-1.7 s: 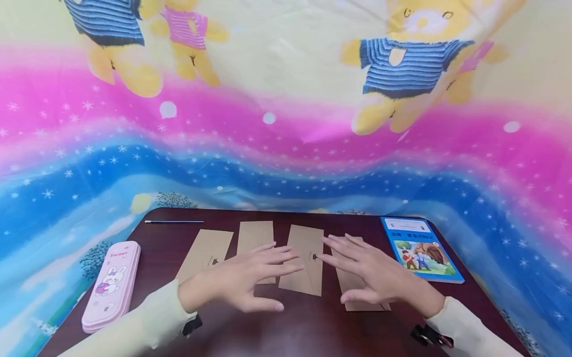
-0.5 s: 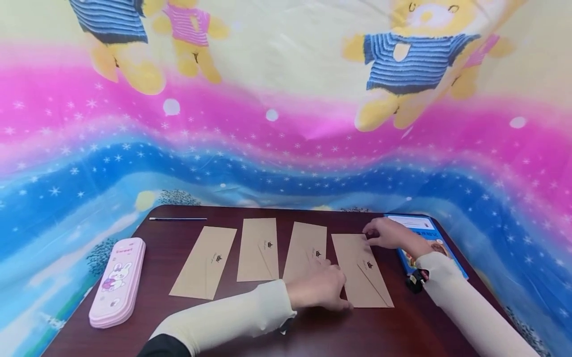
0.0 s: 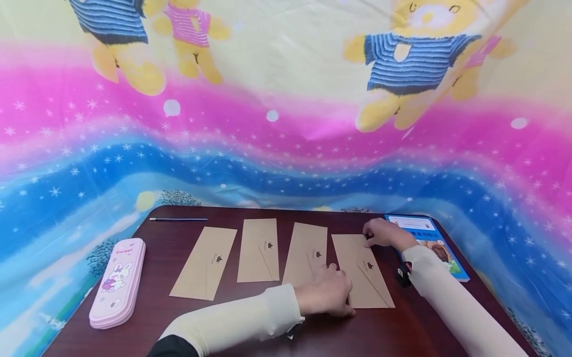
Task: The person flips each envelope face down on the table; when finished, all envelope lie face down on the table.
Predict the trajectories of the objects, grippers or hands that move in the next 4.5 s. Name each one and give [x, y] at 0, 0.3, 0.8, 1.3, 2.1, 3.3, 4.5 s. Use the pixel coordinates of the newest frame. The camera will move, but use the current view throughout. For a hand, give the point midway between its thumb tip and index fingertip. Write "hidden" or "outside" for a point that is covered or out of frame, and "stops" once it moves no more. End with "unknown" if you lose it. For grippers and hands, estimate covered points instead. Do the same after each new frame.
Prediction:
left hand: [352, 308] [348, 304] [345, 303] [344, 303] [343, 304] [381, 291] [383, 292]
right hand: [368, 241] [367, 244] [365, 242] [364, 237] [365, 235] [364, 226] [364, 224]

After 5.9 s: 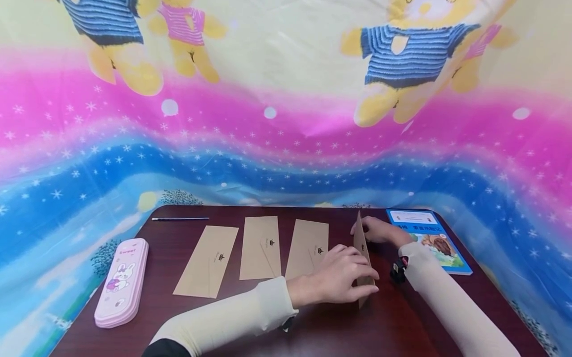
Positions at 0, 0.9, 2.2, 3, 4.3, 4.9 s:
left hand: [382, 285] [375, 282] [357, 275] [353, 285] unknown
right hand: [359, 236] [360, 233] [379, 211] [370, 212] [364, 226] [364, 226]

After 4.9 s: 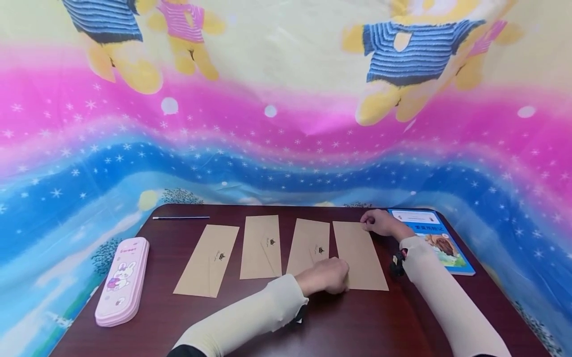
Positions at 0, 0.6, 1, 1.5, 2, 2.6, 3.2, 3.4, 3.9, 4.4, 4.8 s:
left hand: [347, 289] [322, 270] [304, 264] [293, 275] [290, 284] [291, 279] [290, 280] [290, 280] [291, 280] [292, 282] [295, 283]
right hand: [365, 226] [346, 222] [332, 221] [332, 226] [328, 228] [330, 230] [328, 223] [331, 221] [330, 226] [328, 224] [330, 221]

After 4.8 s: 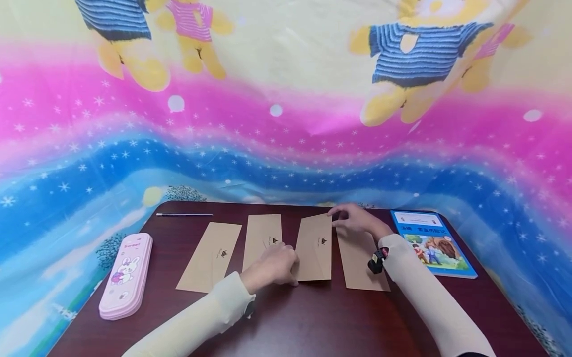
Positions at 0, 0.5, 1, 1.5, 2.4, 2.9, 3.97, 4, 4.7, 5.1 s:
left hand: [297, 282] [302, 282] [309, 279] [313, 276] [318, 269] [321, 262] stops
right hand: [332, 221] [332, 217] [330, 213] [324, 209] [320, 205] [319, 206] [315, 213] [315, 215] [314, 222] [313, 224]

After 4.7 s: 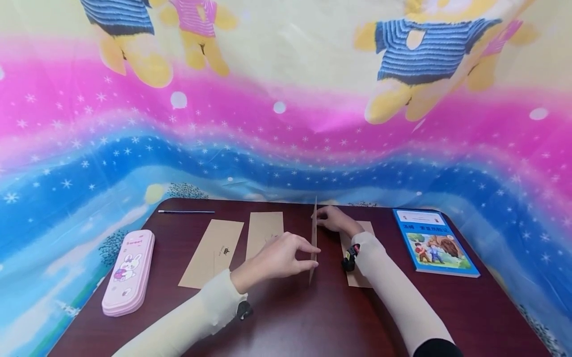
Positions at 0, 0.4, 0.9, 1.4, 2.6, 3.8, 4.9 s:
brown paper envelope: [315, 238] [313, 238] [306, 234] [308, 236] [318, 236] [321, 252] [316, 256]
left hand: [323, 261] [322, 261] [312, 259] [302, 259] [303, 272] [300, 284] [262, 261]
right hand: [316, 220] [315, 222] [315, 221] [323, 213] [332, 202] [332, 223] [285, 219]

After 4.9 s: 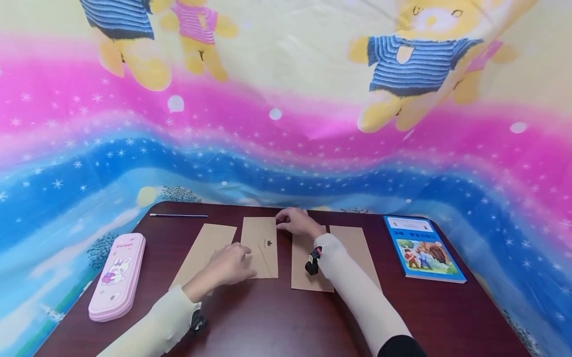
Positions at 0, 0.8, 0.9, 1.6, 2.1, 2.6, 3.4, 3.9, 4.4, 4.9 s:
brown paper envelope: [260, 247] [261, 245] [263, 247] [265, 249] [266, 250] [266, 248] [269, 247] [270, 245] stops
left hand: [255, 265] [242, 279] [243, 279] [245, 282] [243, 280] [243, 280] [247, 285] [255, 278] [263, 272] [268, 259]
right hand: [278, 223] [274, 222] [275, 222] [279, 225] [282, 225] [283, 221] [284, 217] [284, 213] [284, 209] [283, 207]

